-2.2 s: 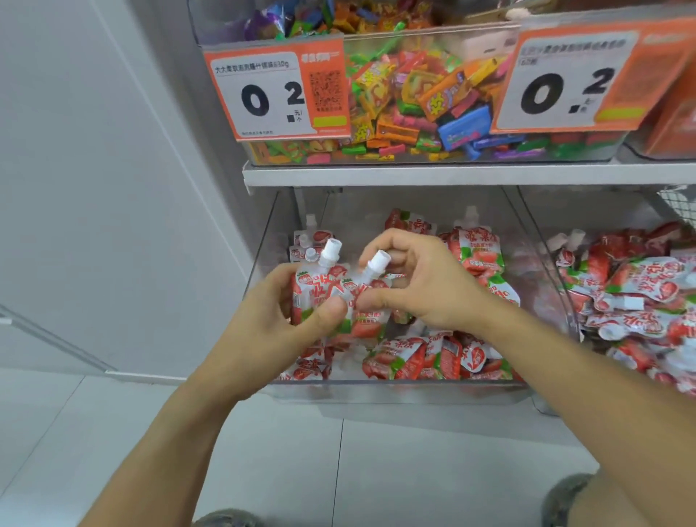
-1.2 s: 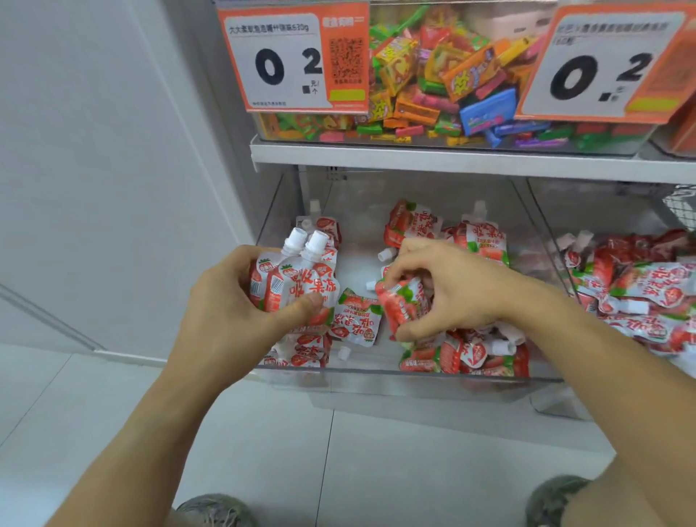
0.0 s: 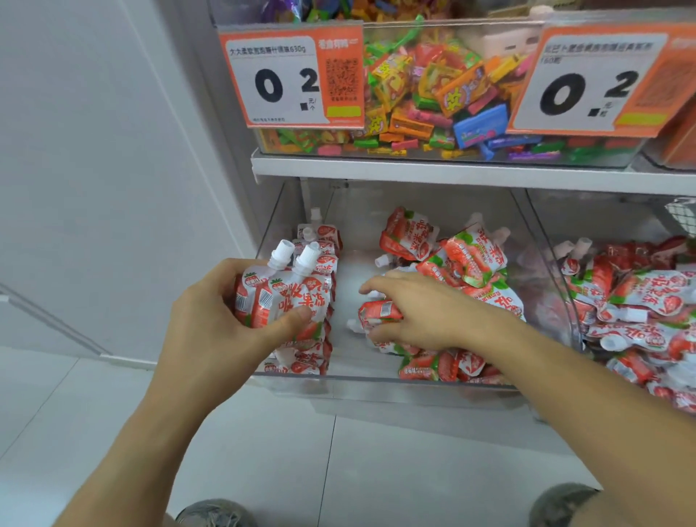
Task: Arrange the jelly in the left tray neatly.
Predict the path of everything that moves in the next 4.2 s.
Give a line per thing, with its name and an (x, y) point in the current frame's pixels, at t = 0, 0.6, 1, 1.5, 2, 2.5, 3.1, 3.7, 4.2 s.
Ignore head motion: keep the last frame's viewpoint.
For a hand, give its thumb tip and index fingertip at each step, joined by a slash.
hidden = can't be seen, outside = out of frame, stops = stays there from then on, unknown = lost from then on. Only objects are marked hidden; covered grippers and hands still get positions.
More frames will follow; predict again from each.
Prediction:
red and white jelly pouch: (259, 296) (267, 289) (306, 279) (350, 318) (351, 333) (358, 338) stops
red and white jelly pouch: (302, 302) (306, 300) (347, 294) (378, 319) (369, 321) (365, 323) stops
red and white jelly pouch: (382, 319) (366, 362) stops
red and white jelly pouch: hidden hidden hidden hidden hidden (403, 311) (382, 295) (359, 304) (363, 302)
left hand: (313, 317)/(279, 273) (323, 314)/(290, 272) (361, 305)/(329, 258) (380, 336)/(373, 287) (374, 333)/(368, 310) (386, 337)/(365, 314) (386, 358)/(368, 325) (382, 358)/(361, 283) (387, 355)/(364, 290)
right hand: (367, 332)/(363, 290) (381, 370)/(370, 354) (367, 309)/(360, 227) (366, 345)/(357, 267) (361, 347)/(354, 303) (412, 305)/(383, 265) (387, 308)/(388, 277) (350, 300)/(348, 296) (364, 249)/(348, 222)

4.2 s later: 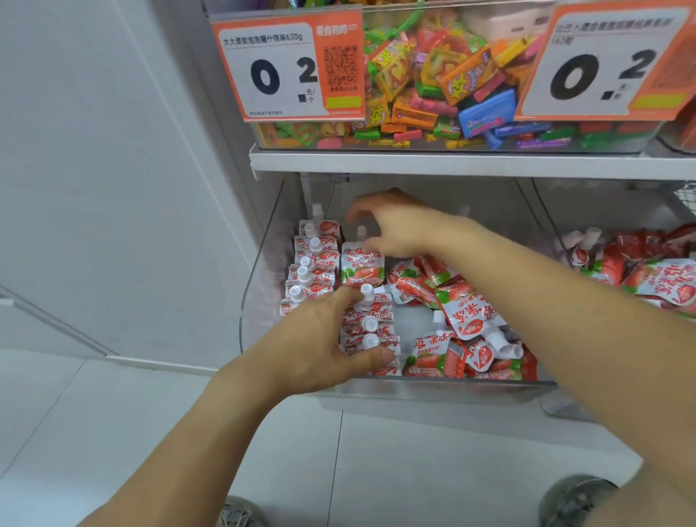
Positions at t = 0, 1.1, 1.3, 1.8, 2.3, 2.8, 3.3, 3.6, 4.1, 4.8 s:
red and white jelly pouch: (362, 264) (370, 284) (372, 286) (366, 292) (368, 289) (366, 287) (374, 291) (376, 289) (376, 285) (369, 284)
red and white jelly pouch: (403, 281) (403, 281) (403, 281) (405, 290) (406, 276) (372, 265) (373, 271) (374, 269) (372, 252) (371, 265)
red and white jelly pouch: hidden hidden hidden hidden (417, 273) (417, 273) (417, 273) (417, 273) (417, 269) (416, 210)
left hand: (393, 353)/(368, 286) (378, 286)/(376, 260) (379, 286)/(374, 267) (361, 278)/(364, 267) (373, 286)/(365, 278) (374, 275)/(367, 271) (371, 290)/(364, 267) (370, 289)/(366, 275) (386, 279)/(361, 225) (386, 298)/(367, 244)
right hand: (367, 245)/(350, 217) (404, 290)/(383, 254) (415, 304)/(396, 257) (412, 304)/(388, 273) (420, 284)/(415, 262) (374, 267)/(382, 258) (385, 275)/(366, 258) (383, 279)/(366, 258) (424, 298)/(385, 248) (394, 204)/(393, 204)

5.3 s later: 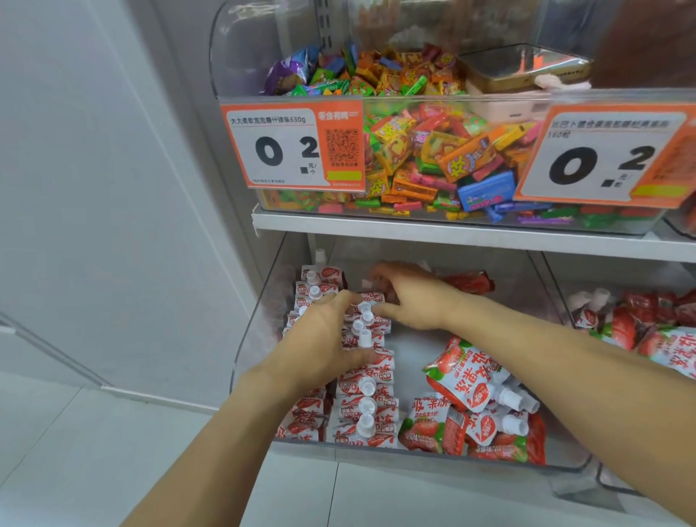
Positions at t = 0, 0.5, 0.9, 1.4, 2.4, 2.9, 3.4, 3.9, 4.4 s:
red and white jelly pouch: (370, 302) (350, 309) (367, 307) (367, 307) (367, 307) (367, 307) (367, 307) (367, 307) hidden
red and white jelly pouch: (402, 280) (402, 280) (389, 281) (373, 286) (369, 287) (369, 287) (369, 287) hidden hidden
red and white jelly pouch: (427, 314) (427, 314) (427, 314) (427, 314) (416, 321) (407, 294) (374, 276) (366, 285) (376, 286)
red and white jelly pouch: hidden hidden hidden hidden hidden hidden (403, 250) (399, 275) (396, 250)
left hand: (381, 351)/(367, 293) (375, 350)/(360, 292) (378, 346)/(371, 301) (377, 344)/(373, 301) (379, 346)/(362, 286) (377, 344)/(362, 285) (375, 344)/(361, 292) (361, 287)/(352, 245) (376, 302)/(376, 277)
right hand: (372, 308)/(371, 286) (355, 301)/(354, 301) (397, 290)/(376, 263) (386, 296)/(390, 286) (394, 319)/(369, 280) (402, 288)/(397, 269) (401, 221)/(411, 208) (399, 291)/(404, 263) (388, 263)/(403, 238)

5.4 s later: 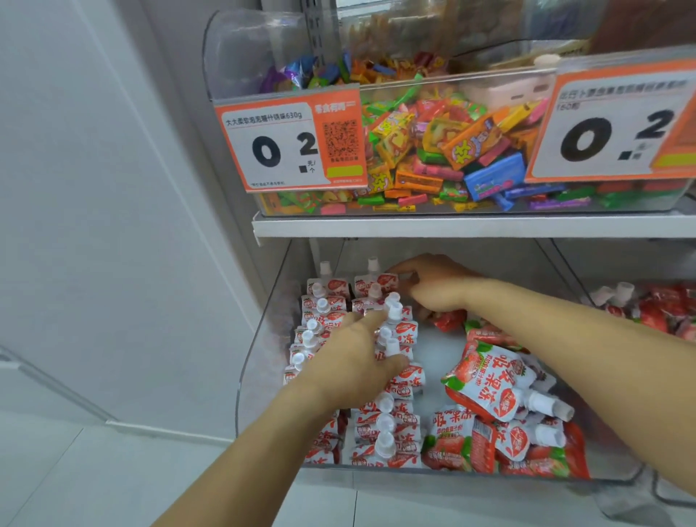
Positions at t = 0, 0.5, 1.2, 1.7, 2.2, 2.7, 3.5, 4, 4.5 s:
red and white jelly pouch: (486, 381) (486, 381) (486, 381) (486, 381) (486, 381) (486, 381) (528, 354) (604, 348) (564, 366)
red and white jelly pouch: (459, 440) (459, 440) (459, 440) (459, 440) (459, 440) (459, 440) (467, 444) (445, 431) (452, 367)
left hand: (409, 357)/(387, 303) (424, 384)/(384, 349) (423, 399)/(377, 333) (397, 310)/(368, 303) (405, 310)/(385, 297) (408, 314)/(385, 283) (500, 430)/(480, 370) (468, 438)/(490, 401) (414, 349)/(437, 330)
right hand: (402, 284)/(386, 275) (434, 355)/(396, 340) (413, 385)/(385, 356) (397, 374)/(372, 328) (398, 371)/(376, 307) (396, 374)/(376, 328) (537, 368)/(515, 333) (613, 326)/(615, 305) (566, 353)/(561, 331)

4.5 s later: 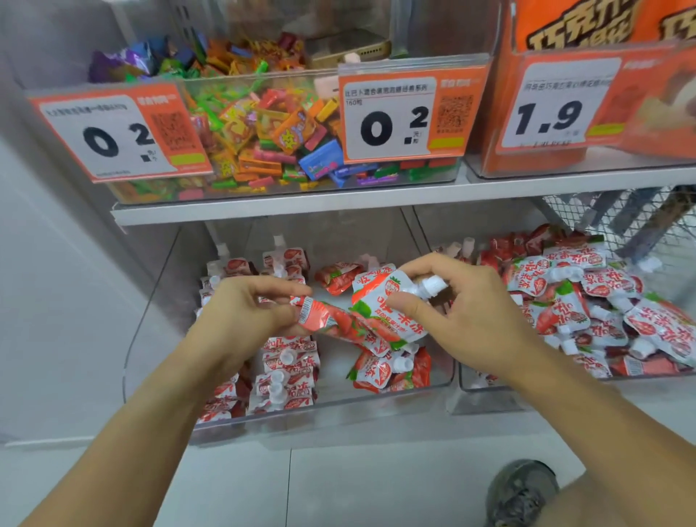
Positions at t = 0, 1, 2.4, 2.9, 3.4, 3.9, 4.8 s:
red and white jelly pouch: (389, 306) (342, 310) (259, 315) (257, 326) (268, 324) (285, 325) (347, 306)
red and white jelly pouch: (335, 323) (312, 309) (226, 309) (223, 312) (230, 309) (249, 308) (324, 301)
red and white jelly pouch: (411, 372) (411, 372) (411, 372) (388, 372) (400, 367) (403, 361) (396, 379)
left hand: (292, 312)/(309, 293) (306, 282)/(335, 287) (267, 313)/(242, 304) (265, 317)/(248, 314) (274, 314)/(255, 306) (291, 314)/(273, 298) (356, 315)/(332, 273)
right hand: (390, 296)/(393, 281) (350, 275)/(339, 274) (344, 280)/(329, 244) (365, 392)/(355, 313) (372, 388)/(378, 296) (393, 362)/(383, 341) (385, 361)/(379, 306)

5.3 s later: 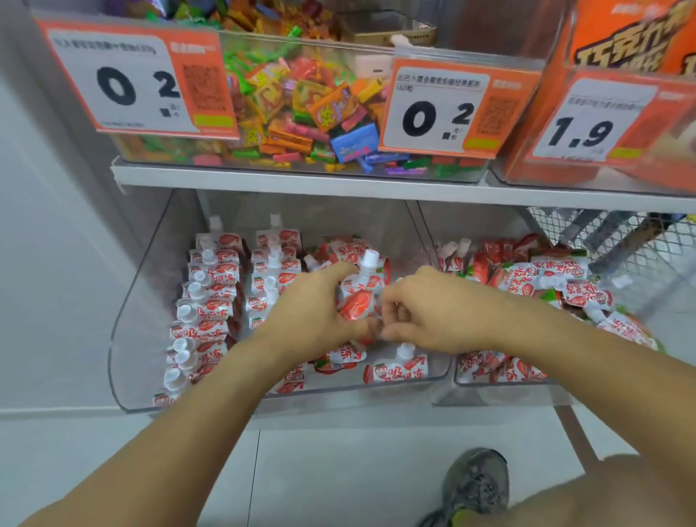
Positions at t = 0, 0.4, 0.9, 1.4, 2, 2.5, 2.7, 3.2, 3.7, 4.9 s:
red and white jelly pouch: (372, 305) (388, 321) (388, 332) (382, 339) (365, 340) (363, 341) (375, 330) (376, 344) (354, 344) (354, 344)
red and white jelly pouch: (359, 297) (379, 337) (371, 358) (370, 365) (356, 365) stops
red and white jelly pouch: (341, 355) (339, 350) (336, 343) (334, 343) (334, 298) (321, 284) (322, 288) (314, 279) (309, 285) (294, 291)
red and white jelly pouch: hidden hidden hidden hidden hidden hidden (353, 312) (353, 312) (362, 306) (368, 295)
left hand: (384, 321)/(364, 270) (404, 358)/(397, 301) (335, 347)/(353, 307) (337, 340)/(351, 312) (332, 309)/(314, 282) (318, 295)/(300, 275) (320, 299)/(302, 277) (316, 282)/(292, 265) (317, 282)/(301, 258) (293, 287)/(276, 270)
right hand: (382, 333)/(396, 327) (394, 348)/(366, 298) (398, 358)/(364, 315) (370, 368)/(352, 334) (361, 346)/(348, 324) (355, 358)/(360, 336) (355, 351)/(388, 326) (387, 335)/(375, 333) (361, 311)/(374, 294) (374, 311)/(368, 272)

